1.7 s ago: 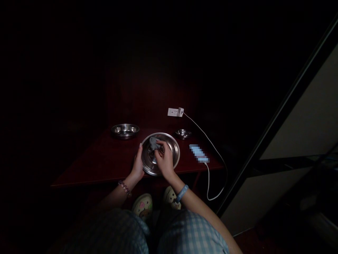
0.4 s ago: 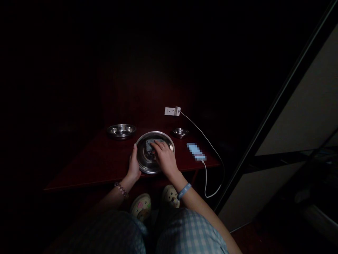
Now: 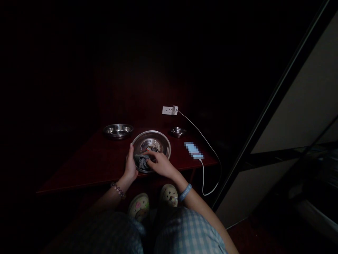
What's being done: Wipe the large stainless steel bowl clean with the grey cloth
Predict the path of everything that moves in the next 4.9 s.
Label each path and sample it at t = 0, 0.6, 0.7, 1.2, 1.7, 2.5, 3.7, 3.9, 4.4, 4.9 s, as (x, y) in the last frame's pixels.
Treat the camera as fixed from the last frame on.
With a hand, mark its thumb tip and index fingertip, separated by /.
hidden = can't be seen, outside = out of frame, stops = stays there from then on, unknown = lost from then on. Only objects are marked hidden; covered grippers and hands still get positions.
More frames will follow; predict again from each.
large steel bowl with red label: (152, 150) (152, 152) (151, 153) (151, 150) (152, 153) (145, 147) (147, 149) (148, 149) (148, 148) (144, 145)
grey cloth: (142, 162) (154, 144) (158, 150) (141, 162) (152, 142) (152, 149) (154, 140) (155, 148) (141, 161) (175, 134)
left hand: (131, 144)/(139, 142) (134, 144)/(140, 143) (135, 144)/(139, 143) (132, 144)/(139, 143) (133, 144)/(142, 143) (126, 144)/(136, 140) (131, 144)/(136, 141) (132, 144)/(137, 142) (130, 144)/(137, 143) (123, 147)/(134, 142)
right hand: (146, 159)/(140, 153) (154, 150)/(149, 146) (157, 151)/(154, 148) (144, 161)/(140, 156) (155, 146)/(153, 138) (156, 145)/(154, 146) (154, 144)/(148, 140) (156, 148)/(153, 146) (142, 162)/(141, 156) (177, 138)/(176, 133)

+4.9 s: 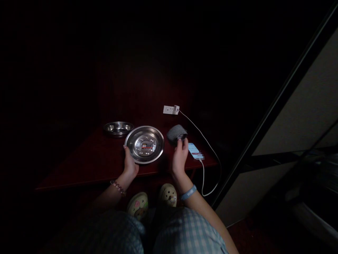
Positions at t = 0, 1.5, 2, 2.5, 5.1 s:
large steel bowl with red label: (145, 145) (148, 146) (150, 148) stops
small steel bowl: (179, 132) (179, 132) (177, 131) (178, 132) (150, 146)
left hand: (124, 145)/(135, 141) (140, 149)/(141, 146) (141, 150)/(142, 148) (139, 149)/(140, 146) (139, 145)/(140, 142)
right hand: (179, 139)/(178, 134) (161, 149)/(160, 144) (176, 137)/(178, 132) (176, 138)/(176, 133) (159, 147)/(159, 149)

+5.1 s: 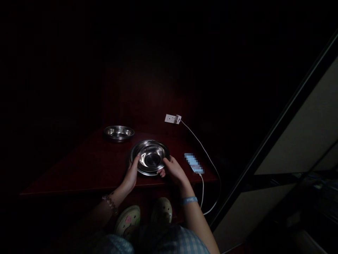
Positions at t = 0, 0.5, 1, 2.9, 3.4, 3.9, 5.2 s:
large steel bowl with red label: (149, 159) (150, 159) (149, 158) hidden hidden (180, 143) (180, 143)
small steel bowl: (151, 155) (151, 158) (150, 158) hidden hidden (180, 141) (180, 141)
left hand: (139, 153)/(140, 150) (141, 156)/(141, 153) (141, 156)/(140, 152) (138, 154)/(140, 153) (137, 155)/(141, 154) (137, 154)/(141, 154) (117, 141)/(117, 133)

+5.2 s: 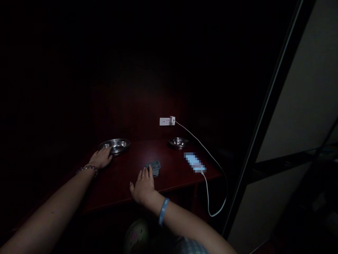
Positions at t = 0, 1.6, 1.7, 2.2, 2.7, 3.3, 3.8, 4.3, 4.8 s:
grey cloth: (154, 168) (154, 168) (154, 168) (154, 168) (154, 168) (154, 170) (136, 164) (137, 173) (134, 179)
large steel bowl with white sticker: (115, 146) (136, 147) (139, 150) (136, 155) (125, 157) (134, 159) (135, 159) stops
left hand: (112, 155)/(111, 147) (131, 166)/(136, 165) (132, 169)/(136, 168) (129, 159)/(132, 157) (116, 167)/(121, 162) (118, 164)/(121, 160) (122, 164)/(125, 161) (128, 166)/(126, 160) (128, 168)/(123, 158)

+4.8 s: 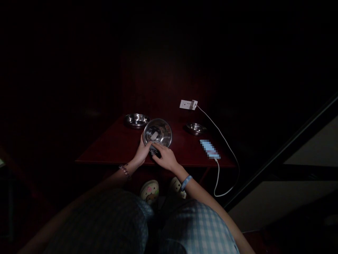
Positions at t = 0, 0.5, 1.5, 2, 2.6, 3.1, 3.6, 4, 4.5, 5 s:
right hand: (153, 154)/(151, 143) (157, 153)/(154, 148) (159, 152)/(156, 147) (154, 151)/(154, 139) stops

